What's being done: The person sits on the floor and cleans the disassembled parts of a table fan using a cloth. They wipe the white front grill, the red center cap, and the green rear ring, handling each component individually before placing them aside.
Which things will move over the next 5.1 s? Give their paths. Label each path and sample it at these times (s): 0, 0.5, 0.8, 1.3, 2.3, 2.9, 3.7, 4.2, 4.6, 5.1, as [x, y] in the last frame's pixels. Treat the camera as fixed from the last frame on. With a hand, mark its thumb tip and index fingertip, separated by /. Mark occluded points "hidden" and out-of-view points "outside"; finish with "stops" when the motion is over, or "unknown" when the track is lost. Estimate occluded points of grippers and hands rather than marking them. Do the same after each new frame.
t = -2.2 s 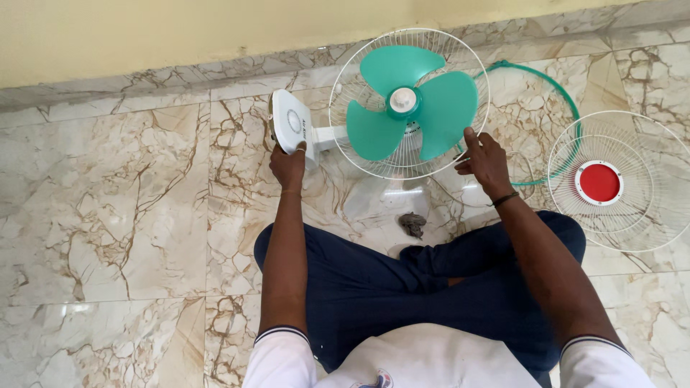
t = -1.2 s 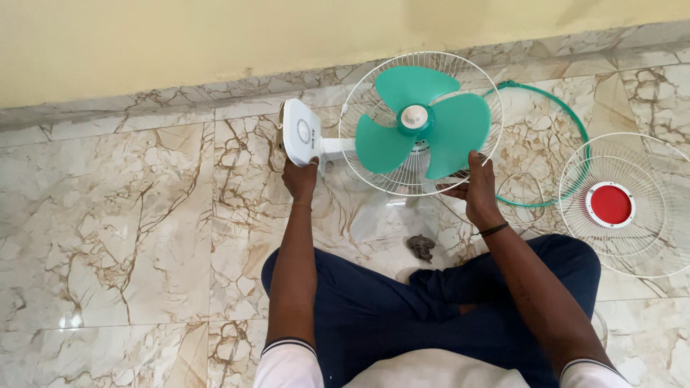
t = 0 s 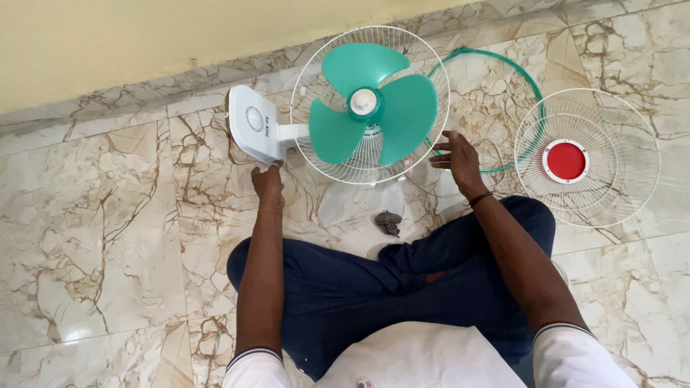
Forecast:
green plastic fan ring: [481, 110] [476, 124] [502, 92] [562, 108] [368, 172] [448, 237] [432, 241] [498, 276] [494, 239] [513, 241]
small gray cloth: [388, 223] [388, 223] [388, 223] [388, 223] [397, 233] [370, 233] [389, 259] [390, 270] [389, 283] [413, 277]
left hand: [279, 159]/[262, 161] [302, 178]/[319, 176] [302, 179]/[320, 178] [291, 192]/[310, 189] [275, 187]/[302, 205] [334, 203]/[340, 218] [309, 211]/[320, 224] [383, 248]/[369, 254] [369, 266]/[371, 276] [402, 274]/[386, 283]
right hand: [454, 131]/[441, 131] [435, 172]/[436, 165] [457, 141]/[460, 141] [429, 212]/[425, 201] [400, 235]/[392, 223] [381, 233]/[375, 219] [382, 252]/[383, 253] [383, 255]/[381, 258] [379, 271]/[372, 275] [402, 270]/[401, 271]

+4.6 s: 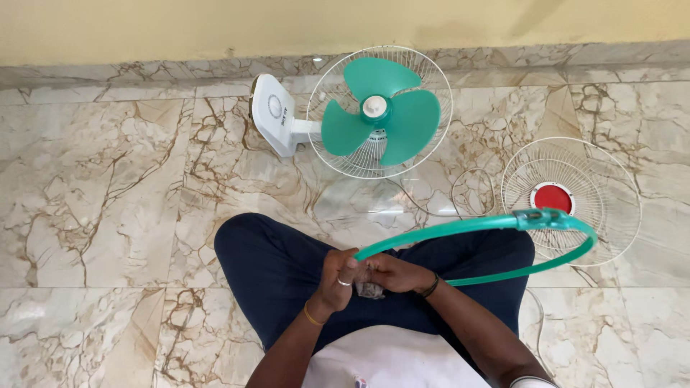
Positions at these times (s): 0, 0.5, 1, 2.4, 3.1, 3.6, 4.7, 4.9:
green plastic fan ring: [474, 251] [490, 253] [493, 230] [491, 241] [502, 226] [445, 228] [446, 243] [438, 236]
small gray cloth: [370, 289] [393, 289] [387, 294] [398, 274] [389, 269] [404, 269] [378, 261] [399, 253]
left hand: [354, 260]/[354, 275] [384, 266]/[368, 278] [379, 273]/[382, 284] [355, 252]/[359, 263] [373, 254]/[385, 257] [331, 242]/[336, 257] [318, 234]/[326, 244] [320, 230]/[324, 239]
right hand: [362, 277]/[354, 280] [384, 282]/[383, 284] [381, 286]/[374, 286] [384, 267]/[386, 274] [379, 259]/[374, 261] [388, 260]/[394, 266] [367, 250]/[365, 254] [390, 245]/[391, 246]

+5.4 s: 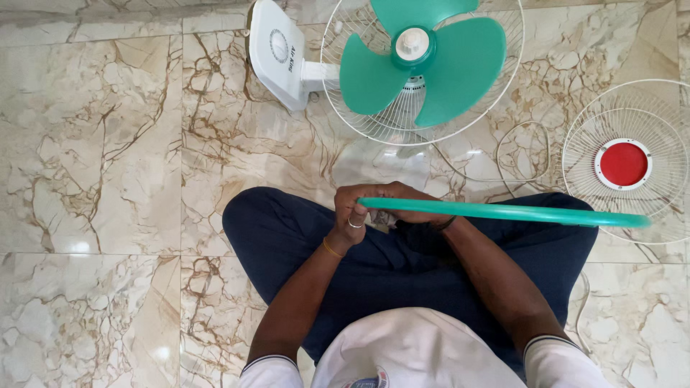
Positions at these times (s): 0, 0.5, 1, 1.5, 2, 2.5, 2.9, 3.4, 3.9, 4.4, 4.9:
green plastic fan ring: [502, 212] [432, 202] [496, 215] [501, 202] [451, 206] [506, 211] [492, 214] [487, 242] [478, 240] [475, 199] [476, 250]
small gray cloth: [382, 218] [436, 213] [417, 218] [396, 224] [393, 218] [389, 212] [386, 211] [380, 223] [381, 221] [415, 183] [393, 201]
left hand: [361, 206]/[373, 202] [321, 205]/[323, 208] [374, 220]/[365, 219] [373, 212]/[370, 213] [368, 197]/[355, 190] [370, 187]/[373, 198] [354, 184]/[355, 203] [358, 190]/[360, 206] [355, 189]/[356, 204] [350, 173]/[348, 182] [365, 175]/[357, 193]
right hand: [371, 205]/[367, 207] [429, 209]/[430, 206] [391, 205]/[393, 212] [386, 216]/[381, 216] [430, 199]/[429, 197] [384, 202]/[380, 203] [381, 204]/[378, 206] [371, 210]/[363, 208] [375, 211]/[366, 210] [407, 176]/[401, 173] [386, 205]/[383, 201]

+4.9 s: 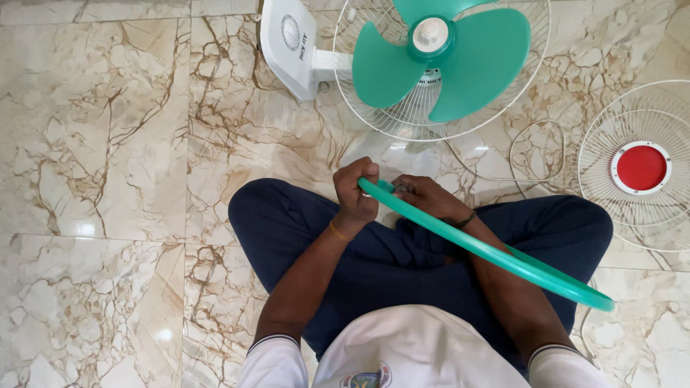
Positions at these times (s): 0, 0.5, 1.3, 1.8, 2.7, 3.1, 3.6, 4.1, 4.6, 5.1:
green plastic fan ring: [486, 247] [514, 248] [520, 245] [461, 184] [489, 197] [478, 210] [500, 184] [437, 177] [553, 174] [575, 134]
small gray cloth: [402, 191] [394, 207] [398, 209] [417, 212] [409, 211] [424, 202] [385, 193] [401, 218] [412, 206] [411, 211]
left hand: [376, 163]/[366, 182] [370, 169]/[370, 195] [380, 170]/[375, 191] [335, 163]/[339, 184] [361, 177]/[355, 188] [362, 160]/[341, 146] [361, 156]/[374, 151] [315, 148]/[331, 156] [357, 165]/[380, 172] [387, 186]/[397, 182]
right hand: [394, 195]/[391, 191] [386, 201]/[385, 205] [392, 203]/[389, 206] [402, 206]/[412, 213] [395, 204]/[400, 207] [411, 184]/[413, 198] [373, 181]/[374, 188] [392, 209]/[403, 207] [405, 200]/[411, 198] [404, 203]/[410, 201]

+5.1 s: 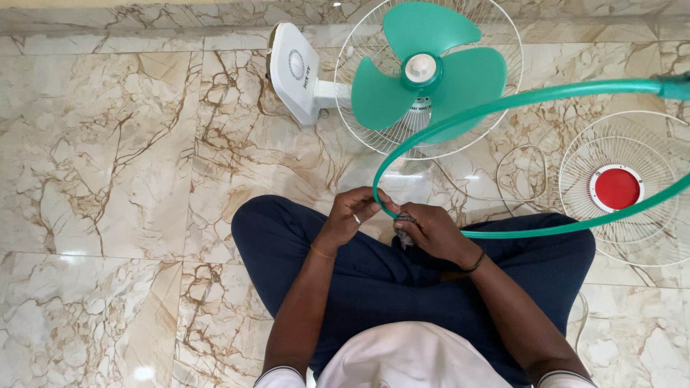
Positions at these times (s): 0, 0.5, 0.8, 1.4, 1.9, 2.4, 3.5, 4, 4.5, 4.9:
green plastic fan ring: [544, 160] [465, 95] [443, 88] [429, 114] [430, 100] [421, 133] [450, 61] [381, 65] [470, 95] [579, 143]
small gray cloth: [403, 232] [395, 230] [391, 233] [401, 239] [410, 245] hidden hidden [453, 222] [487, 216] [414, 248]
left hand: [380, 206]/[389, 203] [359, 217]/[365, 215] [339, 192]/[352, 200] [267, 192]/[289, 201] [362, 227]/[378, 241] [271, 201]/[303, 209] [337, 236]/[373, 234] [303, 228]/[335, 238] [317, 249]/[341, 255] [336, 260]/[354, 269]
right hand: [396, 224]/[402, 222] [388, 237]/[392, 218] [392, 232]/[392, 220] [450, 225]/[451, 215] [412, 236]/[413, 228] [456, 216]/[454, 208] [430, 215]/[432, 210] [448, 220]/[457, 205] [486, 207]/[502, 205] [416, 245]/[408, 232]

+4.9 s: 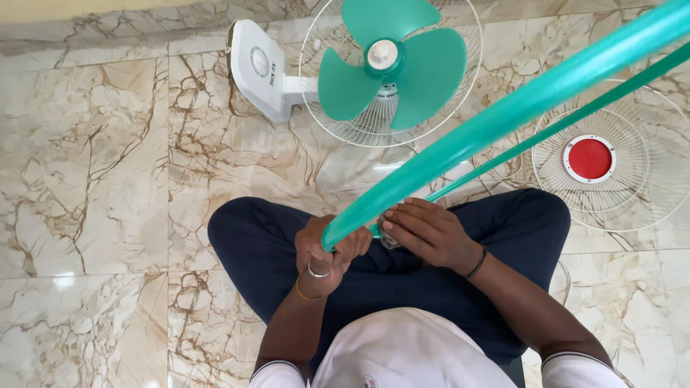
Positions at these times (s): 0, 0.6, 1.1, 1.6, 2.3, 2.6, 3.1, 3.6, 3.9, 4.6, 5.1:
green plastic fan ring: [528, 119] [441, 81] [403, 65] [348, 95] [392, 94] [371, 116] [358, 95] [394, 106] [401, 123] [394, 123] [452, 98]
small gray cloth: [390, 237] [390, 233] hidden hidden hidden hidden [388, 216] [383, 228] [401, 215] [403, 206] [399, 200]
left hand: [307, 254]/[330, 263] [298, 248]/[320, 261] [283, 227]/[316, 201] [234, 227]/[275, 235] [329, 243]/[363, 253] [245, 203]/[279, 226] [299, 229]/[331, 241] [288, 215]/[316, 236] [250, 227]/[284, 245] [270, 260]/[302, 274] [325, 274]/[365, 251]
right hand: [392, 235]/[383, 222] [384, 219]/[380, 209] [415, 195]/[412, 186] [419, 202]/[414, 192] [402, 237]/[399, 225] [436, 205]/[428, 194] [388, 229]/[382, 217] [390, 228]/[377, 212] [410, 219]/[397, 200] [409, 208]/[403, 194] [405, 213]/[398, 198]

